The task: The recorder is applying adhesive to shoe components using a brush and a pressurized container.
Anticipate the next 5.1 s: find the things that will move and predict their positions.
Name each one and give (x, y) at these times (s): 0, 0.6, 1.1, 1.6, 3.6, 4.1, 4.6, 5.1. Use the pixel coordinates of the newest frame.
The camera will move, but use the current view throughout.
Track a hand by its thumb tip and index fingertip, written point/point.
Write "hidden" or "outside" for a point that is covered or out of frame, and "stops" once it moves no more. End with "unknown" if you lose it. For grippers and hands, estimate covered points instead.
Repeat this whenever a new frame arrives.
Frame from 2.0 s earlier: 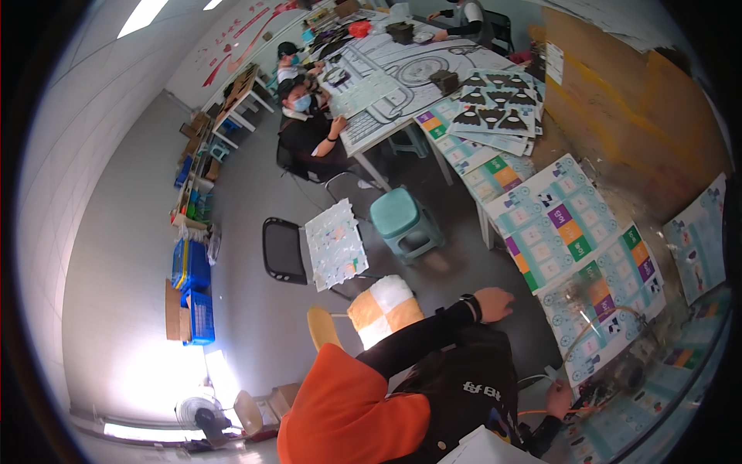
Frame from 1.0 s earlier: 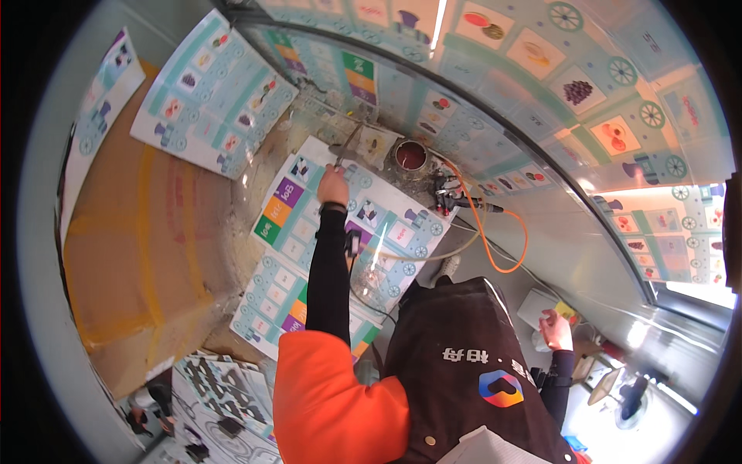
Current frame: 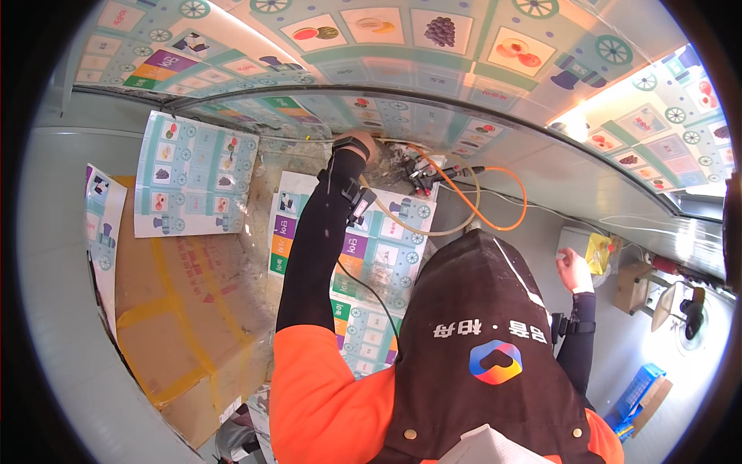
left hand: (367, 150)/(356, 154) (369, 161)/(364, 140) (367, 144)/(368, 136) (373, 229)/(340, 239) (531, 331)/(535, 327) (553, 315)/(553, 308) (544, 331)/(544, 324) (552, 333)/(550, 326)
right hand: (559, 261)/(561, 253) (564, 268)/(567, 261) (563, 271)/(566, 263) (532, 231)/(527, 220) (428, 226)/(420, 222) (504, 358)/(480, 370) (408, 345)/(381, 337) (512, 244)/(515, 242)

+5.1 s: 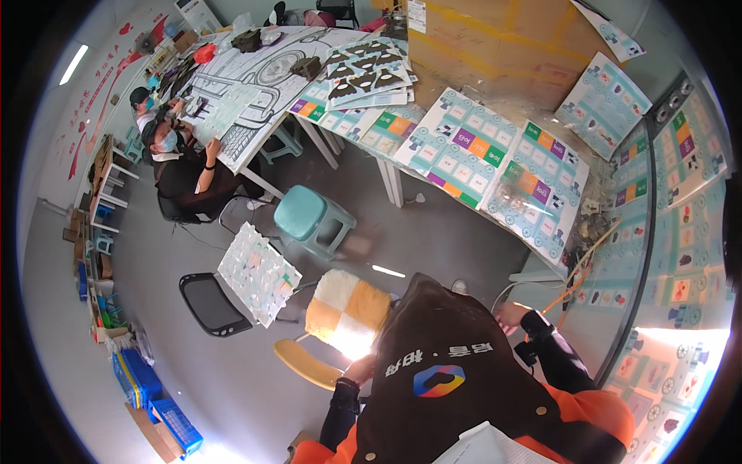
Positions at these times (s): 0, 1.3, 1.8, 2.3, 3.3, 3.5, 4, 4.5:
left hand: (376, 362)/(379, 361) (421, 380)/(424, 372) (431, 391)/(435, 384) (430, 396)/(433, 388) (428, 397)/(428, 389) (426, 396)/(425, 388) (413, 394)/(412, 386) (390, 378)/(388, 374)
right hand: (496, 325)/(494, 329) (511, 342)/(507, 337) (505, 354)/(498, 350) (520, 360)/(511, 360) (525, 341)/(517, 340) (523, 339)/(516, 337) (515, 339)/(508, 337) (510, 298)/(509, 304)

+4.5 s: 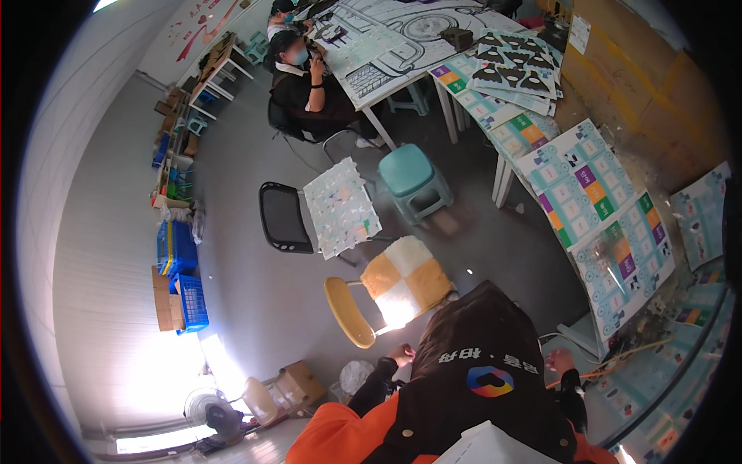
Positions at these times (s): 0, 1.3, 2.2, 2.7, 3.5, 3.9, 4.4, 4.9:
left hand: (413, 356)/(413, 352) (432, 300)/(433, 300) (499, 224)/(496, 219) (392, 128)/(390, 111) (537, 122)/(516, 104) (465, 115)/(459, 95) (558, 145)/(552, 101) (538, 176)/(545, 121)
right hand: (552, 352)/(547, 356) (552, 333)/(550, 333) (561, 309)/(559, 312) (558, 303)/(557, 307) (579, 253)/(579, 247) (573, 286)/(574, 283) (571, 273)/(572, 271) (575, 292)/(580, 276)

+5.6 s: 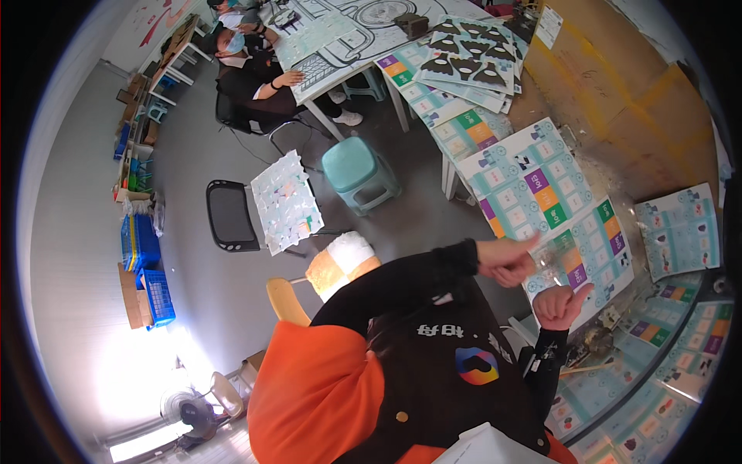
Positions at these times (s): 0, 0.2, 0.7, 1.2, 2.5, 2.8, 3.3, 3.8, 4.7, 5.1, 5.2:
yellow chair with checkered cushion: (340, 269) (340, 269) (340, 269) (340, 269) (340, 269) (342, 276) (342, 289) (359, 279) hidden hidden hidden
left hand: (541, 237)/(513, 276) (522, 256)/(495, 287) (406, 222)/(408, 231) (389, 226)/(389, 232) (383, 261)/(380, 264) (386, 284)/(384, 282) (367, 280)/(367, 280) (406, 290)/(409, 289) (389, 252)/(396, 251) (411, 256)/(419, 249) (415, 251)/(420, 243)
right hand: (586, 283)/(558, 314) (530, 270)/(519, 295) (519, 308)/(519, 319) (512, 282)/(514, 291) (498, 341)/(496, 340) (512, 361)/(510, 362) (507, 359)/(505, 362) (481, 355)/(477, 357) (419, 345)/(418, 346) (473, 337)/(474, 337) (489, 321)/(491, 319)

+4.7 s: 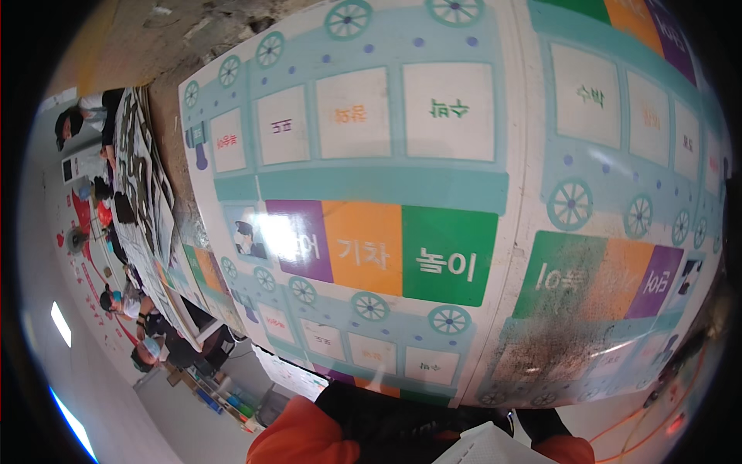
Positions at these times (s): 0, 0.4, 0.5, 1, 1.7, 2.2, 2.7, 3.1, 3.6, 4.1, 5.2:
left hand: (387, 345)/(392, 331) (409, 319)/(408, 302) (405, 314)/(401, 298) outside (394, 399)/(398, 385) (366, 386)/(344, 372) (360, 366)/(345, 341) (390, 318)/(380, 311) (400, 320)/(390, 313) (414, 363)/(396, 347) unknown
right hand: (509, 373)/(509, 371) (556, 309)/(558, 304) (556, 275)/(557, 268) (562, 330)/(567, 316) outside/(637, 463) outside outside/(355, 460) (499, 298)/(516, 286) (509, 359)/(520, 353) (535, 339)/(544, 339) (555, 371)/(562, 369)

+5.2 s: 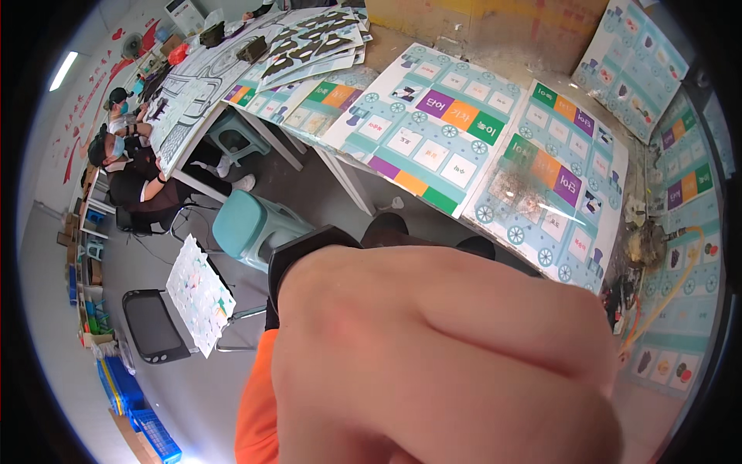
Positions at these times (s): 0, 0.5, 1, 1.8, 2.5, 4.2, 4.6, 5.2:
left hand: outside (443, 210)/(435, 185) (130, 176)/(130, 165) (170, 159)/(177, 134) (218, 174)/(226, 145) (227, 253)/(233, 237) (225, 250)/(232, 235) (236, 251)/(243, 236)
right hand: (509, 293)/(514, 295) (495, 274)/(500, 275) (470, 266)/(474, 266) (449, 261)/(454, 258) (429, 261)/(433, 255) (403, 280)/(408, 273) (402, 280)/(407, 274) (401, 269)/(405, 262)

